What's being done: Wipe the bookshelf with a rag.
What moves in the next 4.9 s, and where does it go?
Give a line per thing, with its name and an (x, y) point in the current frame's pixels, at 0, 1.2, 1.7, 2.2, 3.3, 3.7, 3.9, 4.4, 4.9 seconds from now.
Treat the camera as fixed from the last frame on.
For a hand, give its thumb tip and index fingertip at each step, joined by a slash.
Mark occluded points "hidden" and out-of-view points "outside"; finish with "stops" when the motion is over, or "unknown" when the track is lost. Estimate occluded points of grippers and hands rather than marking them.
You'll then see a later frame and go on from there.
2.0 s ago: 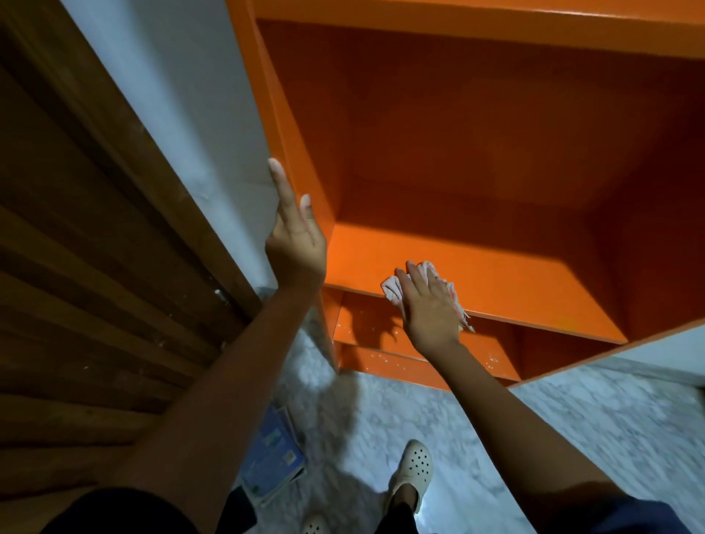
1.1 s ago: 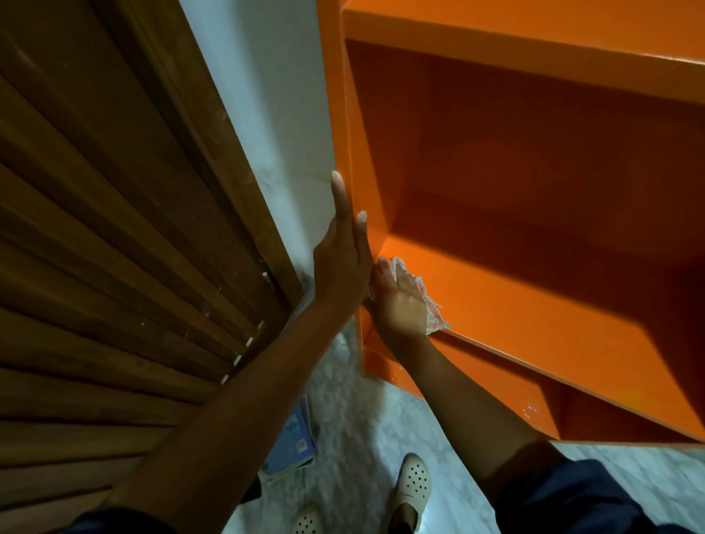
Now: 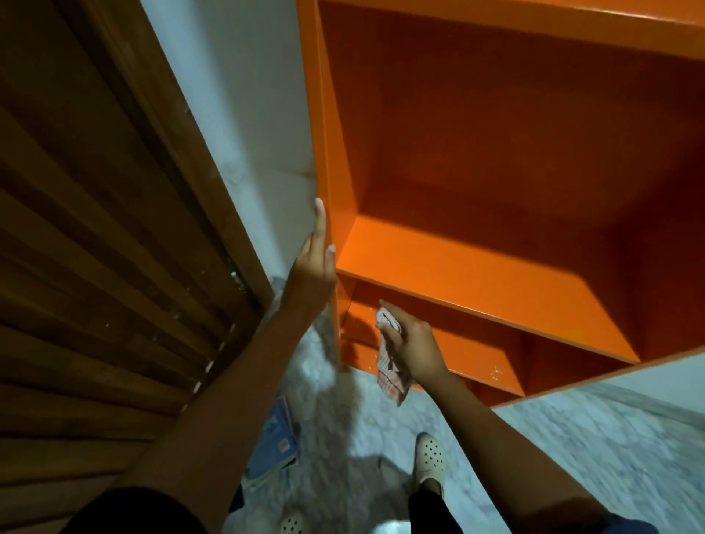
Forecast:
white rag with red stripes: (391, 355) (353, 337) (400, 354) (486, 362) (383, 329) (381, 347) (395, 316) (368, 296) (359, 331)
left hand: (331, 236)/(318, 208) (342, 312)/(327, 294) (345, 312)/(329, 299) (341, 324)/(329, 309) (340, 320)/(328, 306) (342, 321)/(329, 308) (341, 318)/(329, 309) (344, 319)/(331, 309) (345, 321)/(333, 314)
right hand: (380, 320)/(380, 298) (353, 313)/(358, 317) (409, 333)/(415, 331) (507, 355)/(515, 349) (384, 325)/(381, 311) (380, 338)/(375, 328) (396, 309)/(388, 297) (370, 290)/(360, 284) (357, 326)/(347, 323)

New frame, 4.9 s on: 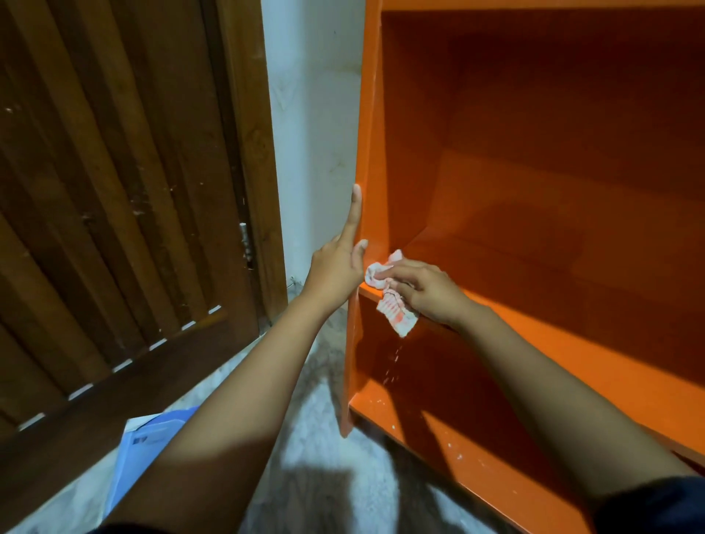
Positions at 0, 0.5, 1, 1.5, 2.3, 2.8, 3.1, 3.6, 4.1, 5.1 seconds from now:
white rag with red stripes: (392, 295) (482, 337) (461, 336) (385, 295) (370, 297) (369, 294) (372, 292) (396, 300) (474, 343) (681, 394)
left hand: (371, 238)/(354, 187) (368, 241)/(349, 187) (364, 239)/(344, 185) (365, 237)/(347, 185) (367, 238)/(348, 187) (367, 238)/(347, 185) (367, 238)/(348, 187) (368, 238)/(350, 187) (366, 240)/(348, 187) (517, 326)/(503, 308)
right hand: (391, 282)/(374, 276) (499, 319)/(477, 301) (447, 336)/(454, 294) (381, 287)/(385, 264) (364, 278)/(382, 257) (359, 280)/(384, 252) (364, 287)/(384, 261) (389, 307)/(397, 288) (466, 344)/(473, 316) outside

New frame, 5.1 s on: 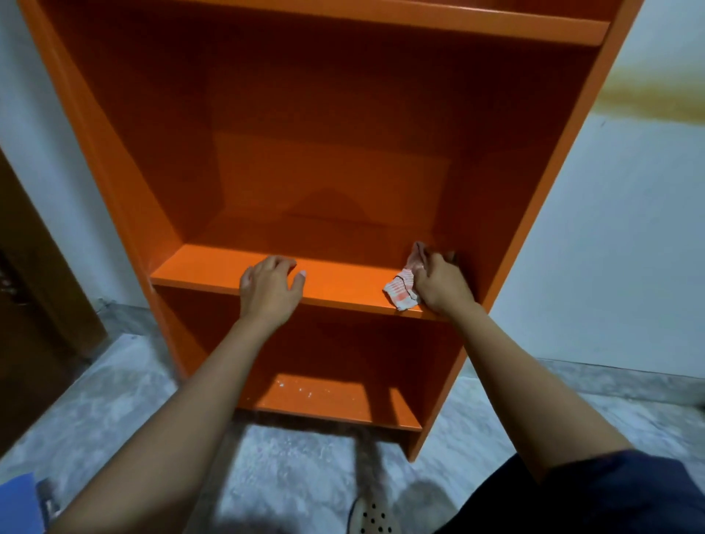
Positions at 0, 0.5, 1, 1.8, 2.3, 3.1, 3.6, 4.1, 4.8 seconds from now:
white rag with red stripes: (408, 281) (414, 297) (437, 324) (378, 391) (308, 365) (224, 377) (212, 393) (202, 362) (253, 394)
left hand: (300, 269)/(291, 259) (319, 278)/(306, 264) (298, 293)/(288, 283) (180, 328)/(147, 307) (173, 333)/(145, 314) (173, 333)/(145, 312) (175, 333)/(151, 311) (172, 334)/(143, 311) (172, 334)/(145, 314)
right hand: (417, 264)/(423, 255) (432, 285)/(440, 269) (445, 308)/(443, 302) (374, 398)/(382, 389) (299, 376)/(302, 372) (220, 366)/(218, 364) (207, 402)/(205, 403) (202, 349)/(197, 336) (254, 392)/(260, 377)

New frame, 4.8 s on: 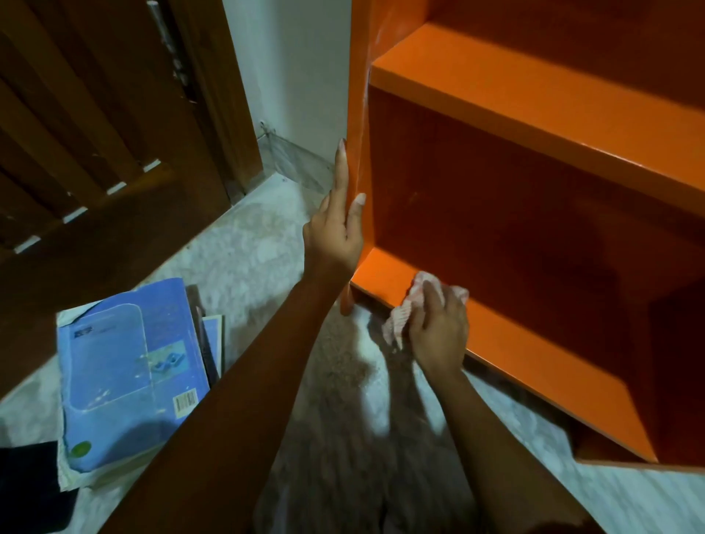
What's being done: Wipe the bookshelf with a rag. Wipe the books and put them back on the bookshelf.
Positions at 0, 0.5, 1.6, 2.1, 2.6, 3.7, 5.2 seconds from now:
white rag with red stripes: (416, 303) (374, 269) (367, 286) (237, 358) (184, 391) (211, 345) outside
blue math textbook: (130, 372) (130, 372) (130, 372) (58, 393) (93, 386) (69, 356) hidden
left hand: (360, 190)/(335, 144) (359, 190)/(334, 147) (357, 191)/(332, 140) (168, 305)/(174, 306) (85, 388)/(53, 386) (54, 315)/(51, 293) unknown
right hand: (422, 302)/(428, 284) (359, 295)/(371, 260) (371, 280)/(367, 278) (241, 333)/(237, 339) (165, 369)/(190, 352) (202, 322)/(210, 300) outside

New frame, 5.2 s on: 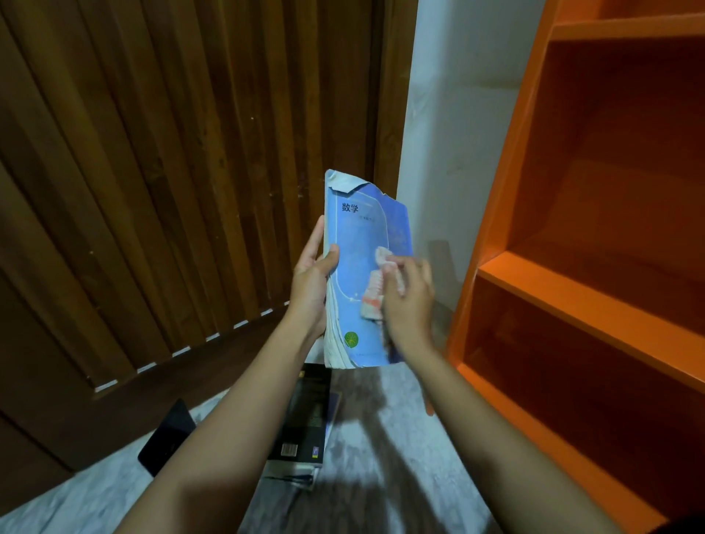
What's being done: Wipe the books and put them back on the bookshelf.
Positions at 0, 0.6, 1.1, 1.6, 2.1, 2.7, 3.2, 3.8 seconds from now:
white rag with red stripes: (380, 284) (340, 350) (411, 344) (405, 375) (403, 367) (372, 398) (350, 402) (367, 271)
blue math textbook: (365, 270) (345, 274) (358, 286) (350, 299) (341, 309) (343, 351) (331, 314) (345, 332)
left hand: (341, 247)/(327, 219) (316, 253)/(300, 229) (323, 264)/(309, 235) (311, 270)/(298, 241) (302, 293)/(293, 269) (364, 297)/(324, 261) (306, 280)/(287, 252) (331, 281)/(330, 252)
right hand: (391, 267)/(386, 266) (349, 332)/(342, 323) (420, 325)/(416, 318) (395, 347)/(411, 311) (391, 343)/(406, 304) (372, 373)/(371, 341) (352, 372)/(356, 340) (373, 241)/(373, 220)

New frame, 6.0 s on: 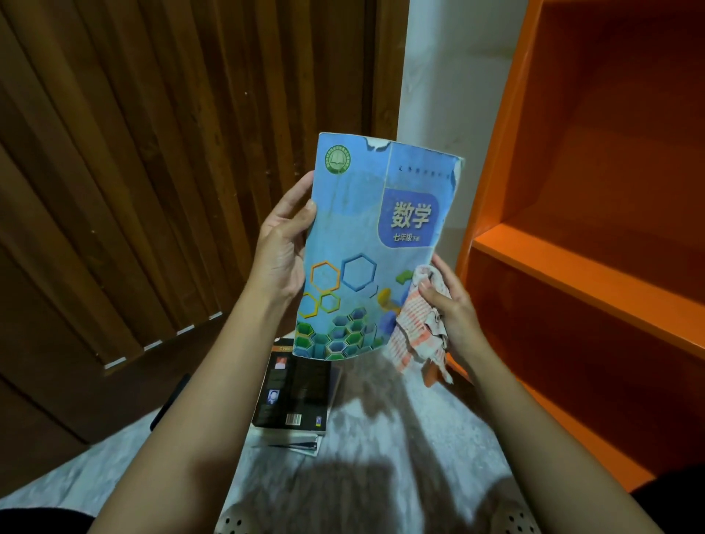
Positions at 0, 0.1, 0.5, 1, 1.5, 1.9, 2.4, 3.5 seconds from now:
white rag with red stripes: hidden (436, 317) (560, 231) (562, 223) (534, 216) (528, 218) (525, 223) (556, 216)
blue math textbook: hidden (386, 233) (522, 151) (541, 159) (523, 153) (513, 153) (525, 149) (536, 146)

